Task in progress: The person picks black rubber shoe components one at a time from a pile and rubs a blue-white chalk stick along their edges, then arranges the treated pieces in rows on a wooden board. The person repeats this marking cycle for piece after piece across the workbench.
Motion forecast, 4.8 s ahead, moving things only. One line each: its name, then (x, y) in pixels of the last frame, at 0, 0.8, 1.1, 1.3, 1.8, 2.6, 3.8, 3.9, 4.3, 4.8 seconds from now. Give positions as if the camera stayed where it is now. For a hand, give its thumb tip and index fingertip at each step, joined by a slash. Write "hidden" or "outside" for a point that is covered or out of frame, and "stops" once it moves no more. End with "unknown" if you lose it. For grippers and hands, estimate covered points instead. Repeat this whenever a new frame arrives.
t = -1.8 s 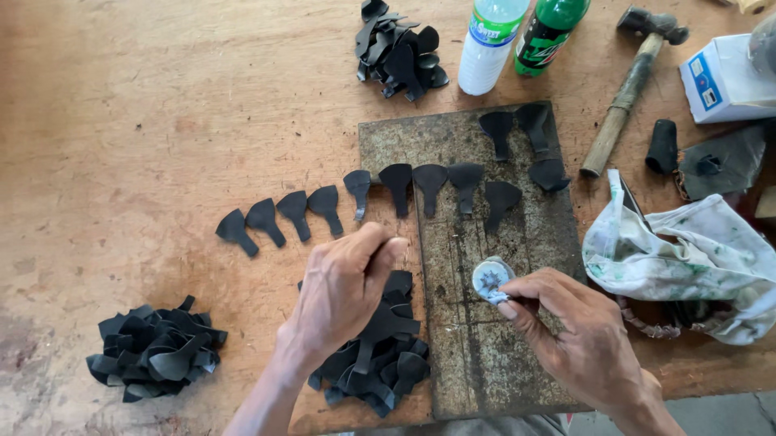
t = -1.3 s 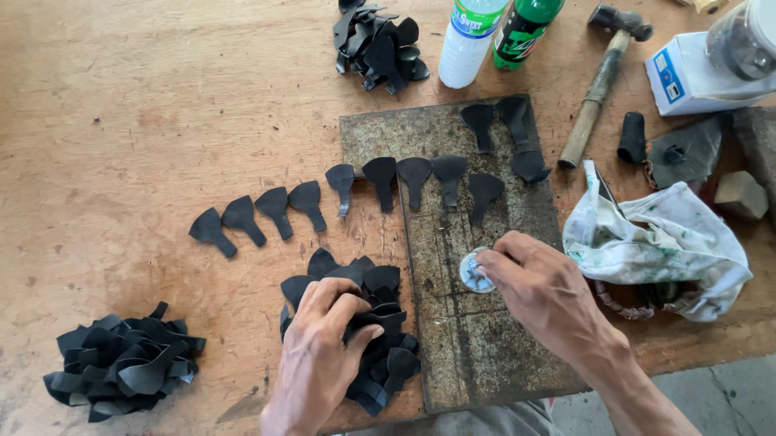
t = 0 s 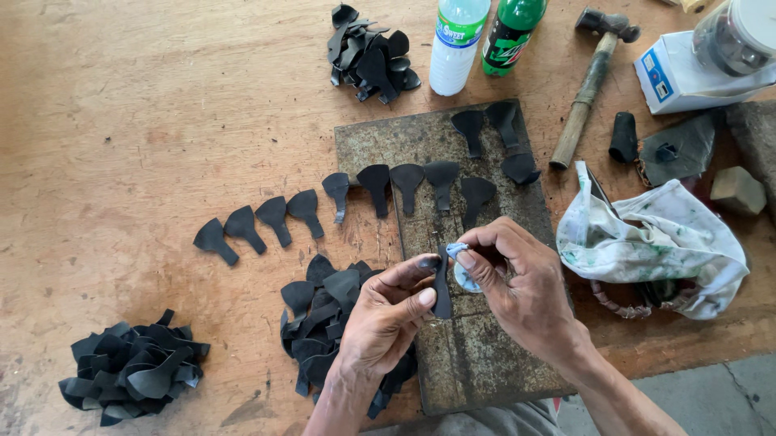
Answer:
small blue-white chalk applicator: (457, 249) (447, 271) (448, 264) (443, 275) (442, 290) (438, 284) (453, 262) (453, 249) (439, 281) (447, 291)
black fan-shaped rubber piece: (441, 286) (438, 286) (436, 286) (434, 285) (430, 284) (430, 285) (427, 278) (427, 279) (426, 279) (431, 292)
left hand: (428, 294)/(433, 262) (424, 292)/(429, 261) (425, 291)/(430, 260) (421, 291)/(425, 259) (418, 289)/(422, 259) (419, 290)/(421, 260) (414, 286)/(418, 253) (416, 288)/(419, 255) (414, 285)/(417, 254) (426, 297)/(422, 266)
right hand: (459, 259)/(462, 249) (454, 277)/(458, 269) (456, 273)/(457, 259) (449, 286)/(450, 275) (449, 301)/(449, 289) (445, 296)/(442, 282) (458, 274)/(459, 265) (462, 259)/(465, 250) (448, 293)/(447, 278) (455, 302)/(448, 285)

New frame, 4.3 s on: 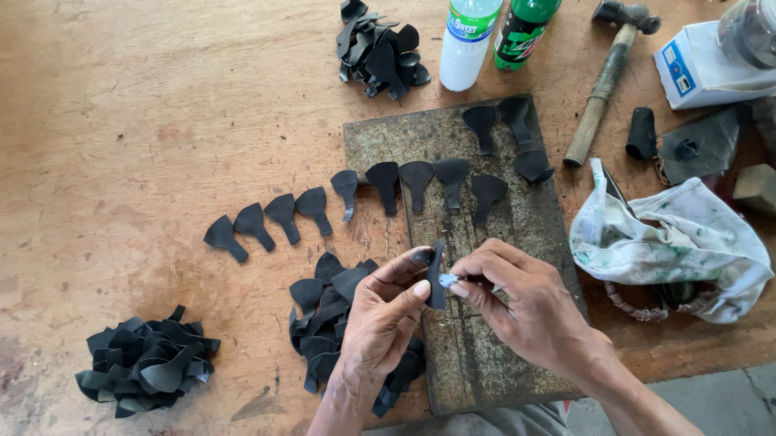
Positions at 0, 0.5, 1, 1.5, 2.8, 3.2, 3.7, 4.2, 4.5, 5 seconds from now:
small blue-white chalk applicator: (449, 280) (457, 290) (463, 280) (457, 290) (456, 280) (466, 277) (454, 280) (460, 254) (439, 296) (462, 269)
black fan-shaped rubber piece: (435, 277) (440, 291) (443, 300) (434, 287) (433, 271) (434, 273) (433, 280) (434, 282) (427, 269) (439, 287)
left hand: (423, 284)/(426, 252) (435, 296)/(431, 264) (433, 297)/(434, 276) (426, 286)/(423, 261) (424, 272)/(416, 251) (424, 273)/(419, 250) (426, 278)/(424, 252) (426, 278)/(424, 253) (422, 270)/(417, 245) (430, 280)/(437, 264)
right hand: (457, 292)/(456, 277) (464, 301)/(458, 284) (474, 291)/(467, 278) (461, 298)/(463, 290) (459, 293)/(463, 282) (468, 286)/(470, 281) (461, 285)/(462, 279) (466, 268)/(468, 262) (445, 303)/(449, 295) (467, 278)/(468, 273)

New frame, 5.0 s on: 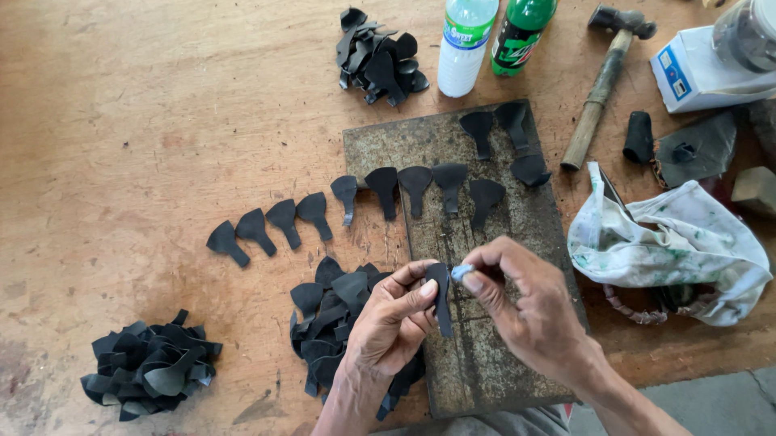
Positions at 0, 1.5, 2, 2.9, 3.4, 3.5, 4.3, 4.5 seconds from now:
small blue-white chalk applicator: (461, 272) (445, 274) (442, 312) (438, 291) (448, 252) (444, 251) (475, 310) (481, 304)
black fan-shaped rubber piece: (439, 291) (431, 278) (423, 271) (423, 268) (431, 285) (432, 287) (436, 227) (440, 163)
left hand: (430, 284)/(437, 268) (422, 274)/(427, 254) (418, 270)/(419, 250) (417, 267)/(418, 246) (421, 276)/(430, 258) (423, 278)/(432, 260) (423, 233)/(421, 209) (429, 170)/(427, 146)
right hand: (466, 282)/(467, 277) (450, 290)/(455, 280) (446, 312)/(448, 308) (450, 307)/(450, 298) (456, 260)/(460, 252) (449, 258)/(453, 249) (480, 318)/(482, 308) (485, 310)/(487, 302)

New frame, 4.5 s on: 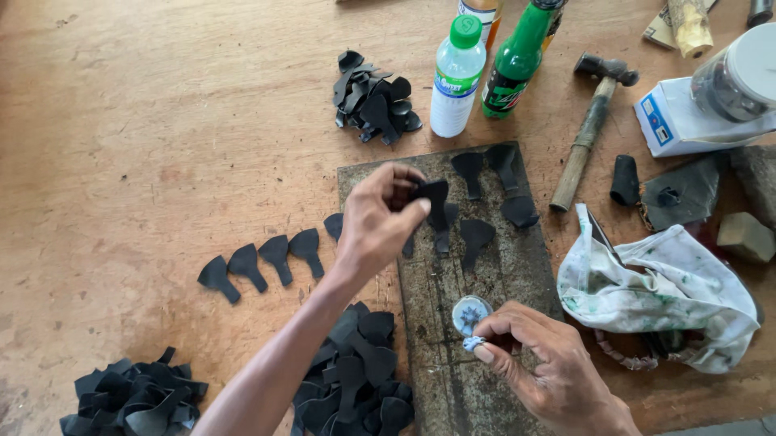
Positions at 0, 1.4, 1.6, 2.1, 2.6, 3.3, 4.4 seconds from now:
small blue-white chalk applicator: (473, 343) (475, 310) (480, 307) (490, 309) (468, 291) (445, 300) (438, 328)
black fan-shaped rubber piece: (433, 200) (435, 167) stops
black fan-shaped rubber piece: hidden hidden hidden (404, 321) (432, 311) (432, 315) (421, 314)
left hand: (422, 206)/(420, 183) (366, 374)/(402, 338) (370, 372)/(394, 349) (399, 328)/(395, 309) (423, 323)/(424, 295) (422, 326)/(427, 293) (417, 331)/(418, 292)
right hand: (477, 350)/(479, 340) (485, 312)/(476, 304) (486, 311)/(483, 299) (489, 314)/(487, 297) (469, 299)/(467, 296) (447, 311)/(451, 300) (443, 332)/(445, 322)

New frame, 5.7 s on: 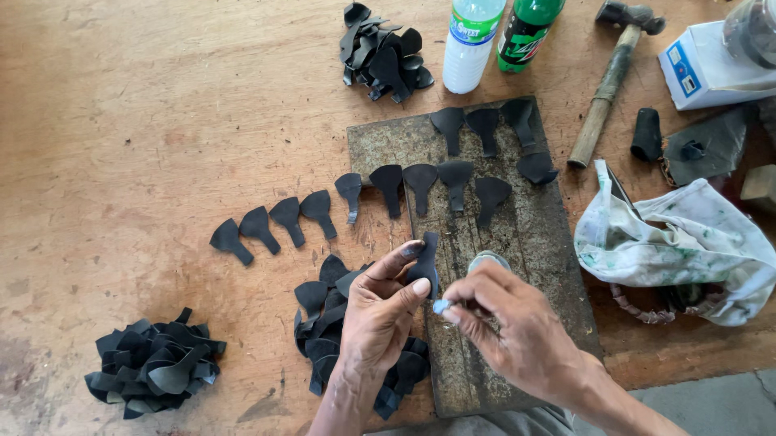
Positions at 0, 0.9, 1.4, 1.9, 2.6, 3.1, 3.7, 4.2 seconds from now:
small blue-white chalk applicator: (441, 306) (471, 269) (450, 268) (451, 275) (441, 286) (458, 267) (446, 284) (451, 275)
black fan-shaped rubber piece: (424, 266) (430, 281) (434, 292) (432, 287) (419, 267) (431, 289) (422, 267) (430, 280)
left hand: (423, 286)/(418, 247) (429, 278)/(419, 258) (433, 284)/(426, 253) (428, 280)/(424, 250) (416, 267)/(411, 244) (429, 285)/(424, 251) (419, 271)/(409, 255) (428, 276)/(428, 261)
right hand: (448, 313)/(451, 304) (475, 277)/(476, 268) (456, 275)/(457, 264) (457, 283)/(460, 271) (444, 295)/(449, 286) (464, 272)/(465, 261) (448, 293)/(453, 283) (456, 282)/(461, 271)

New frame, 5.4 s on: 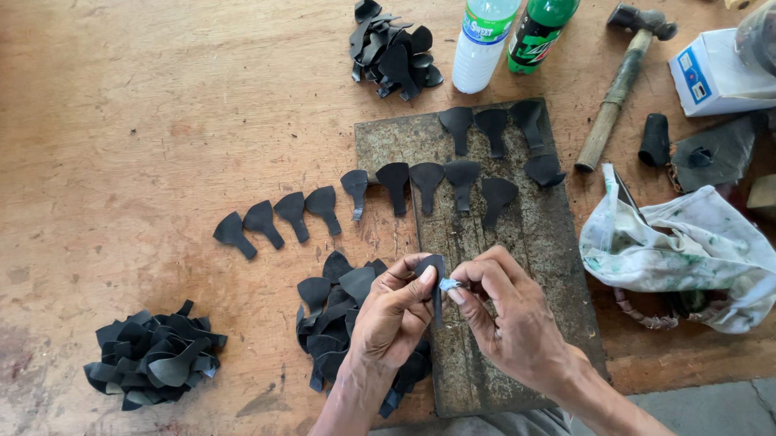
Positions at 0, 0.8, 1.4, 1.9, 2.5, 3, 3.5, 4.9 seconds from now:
small blue-white chalk applicator: (449, 285) (442, 289) (441, 286) (457, 255) (447, 278) (484, 293) (497, 280) (508, 262)
black fan-shaped rubber piece: (434, 280) (429, 271) (426, 269) (432, 274) (433, 274) (416, 149) (422, 124) (422, 124)
left hand: (427, 272)/(432, 259) (423, 264)/(425, 253) (419, 266)/(418, 251) (426, 268)/(431, 255) (429, 269)/(431, 255) (409, 160)/(406, 132) (413, 131)/(406, 102) (393, 305)/(394, 296)
right hand: (452, 287)/(457, 279) (447, 294)/(453, 283) (447, 297)/(452, 292) (464, 265)/(469, 256) (454, 283)/(456, 274) (486, 301)/(488, 289) (509, 291)/(504, 271) (511, 276)/(511, 261)

